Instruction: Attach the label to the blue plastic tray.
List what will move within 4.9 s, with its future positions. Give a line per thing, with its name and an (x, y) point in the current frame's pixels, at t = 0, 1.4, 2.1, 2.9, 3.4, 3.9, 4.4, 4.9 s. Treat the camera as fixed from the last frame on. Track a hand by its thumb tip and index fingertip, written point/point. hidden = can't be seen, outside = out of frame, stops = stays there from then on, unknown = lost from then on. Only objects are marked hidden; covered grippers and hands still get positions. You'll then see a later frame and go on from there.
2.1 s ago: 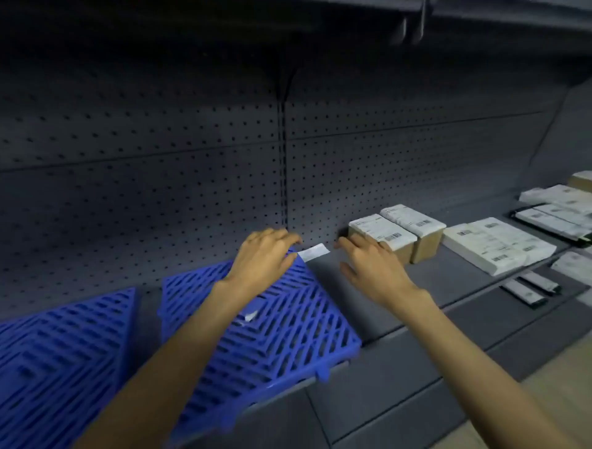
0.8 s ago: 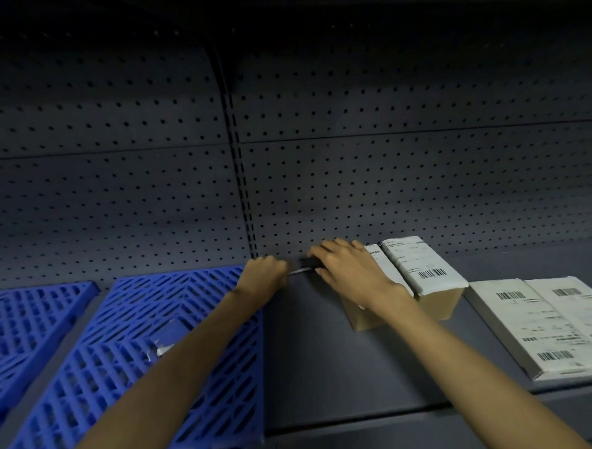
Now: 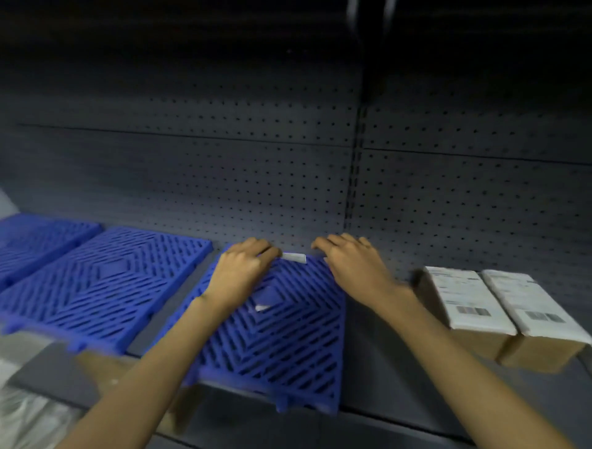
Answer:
white paper label: (292, 257) outside outside outside outside outside outside outside
left hand: (265, 261)/(274, 254) outside outside outside outside outside outside outside
right hand: (331, 257)/(314, 241) outside outside outside outside outside outside outside

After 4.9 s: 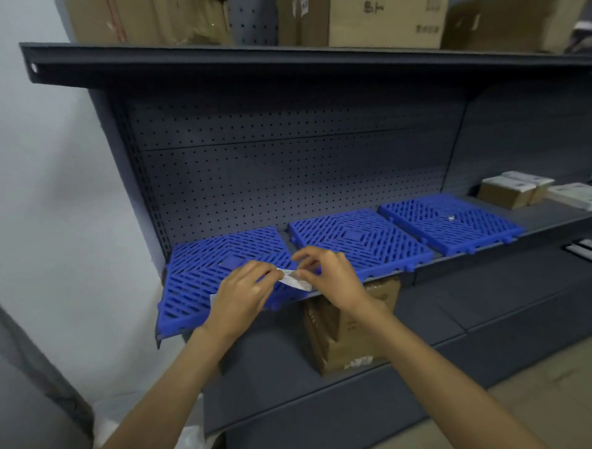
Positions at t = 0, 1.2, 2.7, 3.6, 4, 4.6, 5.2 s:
white paper label: hidden (412, 257) (380, 259) stops
white paper label: (293, 280) (386, 246) (363, 223) (511, 217) (507, 224) (492, 229) (491, 230)
left hand: (266, 286)/(276, 277) (367, 242)/(362, 247) (351, 221)/(345, 225) (493, 215)/(489, 218) (491, 218)/(485, 222) (479, 228)/(472, 227) (474, 229)/(469, 228)
right hand: (294, 273)/(293, 260) (412, 247)/(407, 245) (381, 247)/(373, 247) (538, 226)/(535, 228) (539, 225)/(535, 227) (533, 224)/(531, 226) (534, 223)/(532, 225)

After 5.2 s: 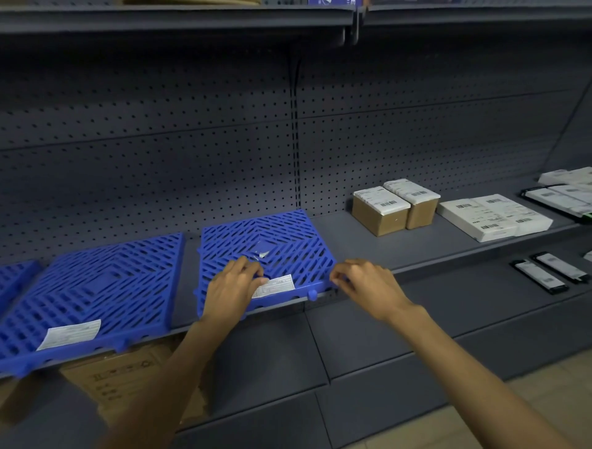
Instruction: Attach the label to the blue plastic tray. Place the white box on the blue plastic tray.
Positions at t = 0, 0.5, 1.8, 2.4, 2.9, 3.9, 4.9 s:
left hand: (263, 281)/(256, 278) (367, 269)/(368, 266) outside outside outside outside outside
right hand: (338, 278)/(336, 280) (423, 295)/(427, 301) outside outside outside outside outside

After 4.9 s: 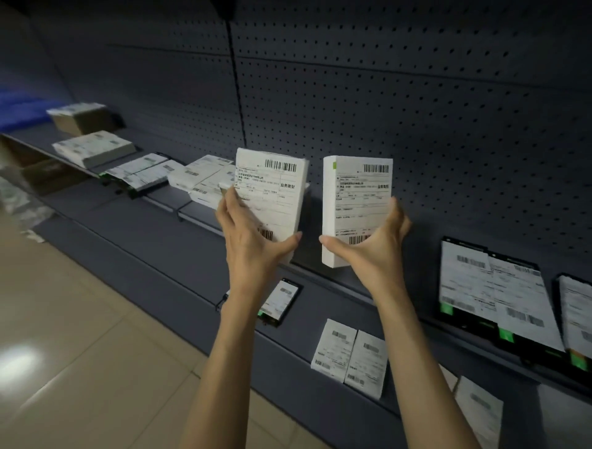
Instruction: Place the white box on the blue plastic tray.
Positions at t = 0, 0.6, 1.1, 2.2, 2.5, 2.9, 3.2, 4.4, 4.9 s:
white box with barcode label: (268, 197) outside outside outside outside outside outside outside outside
white box with barcode label and green mark: (359, 206) (41, 183) outside outside outside outside outside outside outside
left hand: (301, 234)/(236, 185) outside outside outside outside outside outside outside outside
right hand: (324, 240)/(393, 194) (3, 229)/(76, 162) outside outside outside outside outside outside outside

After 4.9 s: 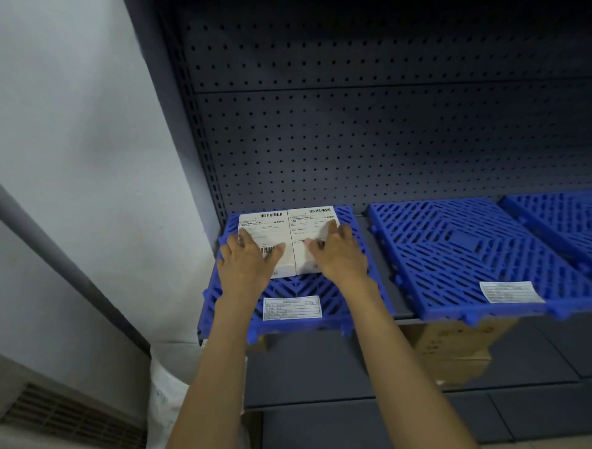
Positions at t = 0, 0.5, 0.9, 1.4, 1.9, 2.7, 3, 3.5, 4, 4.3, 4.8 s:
left hand: (281, 242)/(237, 227) (296, 237)/(271, 211) (487, 272)/(480, 239) outside outside outside outside outside outside outside outside
right hand: (308, 237)/(335, 218) (328, 238)/(345, 221) (535, 301)/(535, 276) outside outside outside outside outside outside outside outside

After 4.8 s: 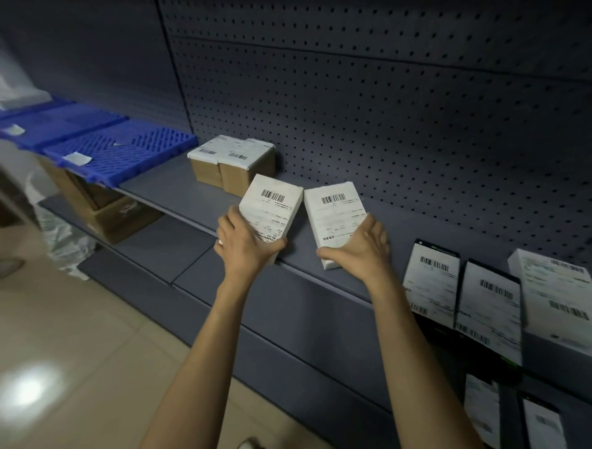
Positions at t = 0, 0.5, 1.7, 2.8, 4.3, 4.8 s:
white box with barcode label: (269, 210) (170, 210) outside outside outside outside
white box with barcode label: (336, 219) (249, 204) outside outside (18, 90) (19, 91)
left hand: (286, 240)/(237, 209) (205, 238)/(139, 214) outside outside outside outside
right hand: (317, 252)/(366, 216) (232, 251)/(278, 197) outside outside outside/(15, 81) outside/(13, 83)

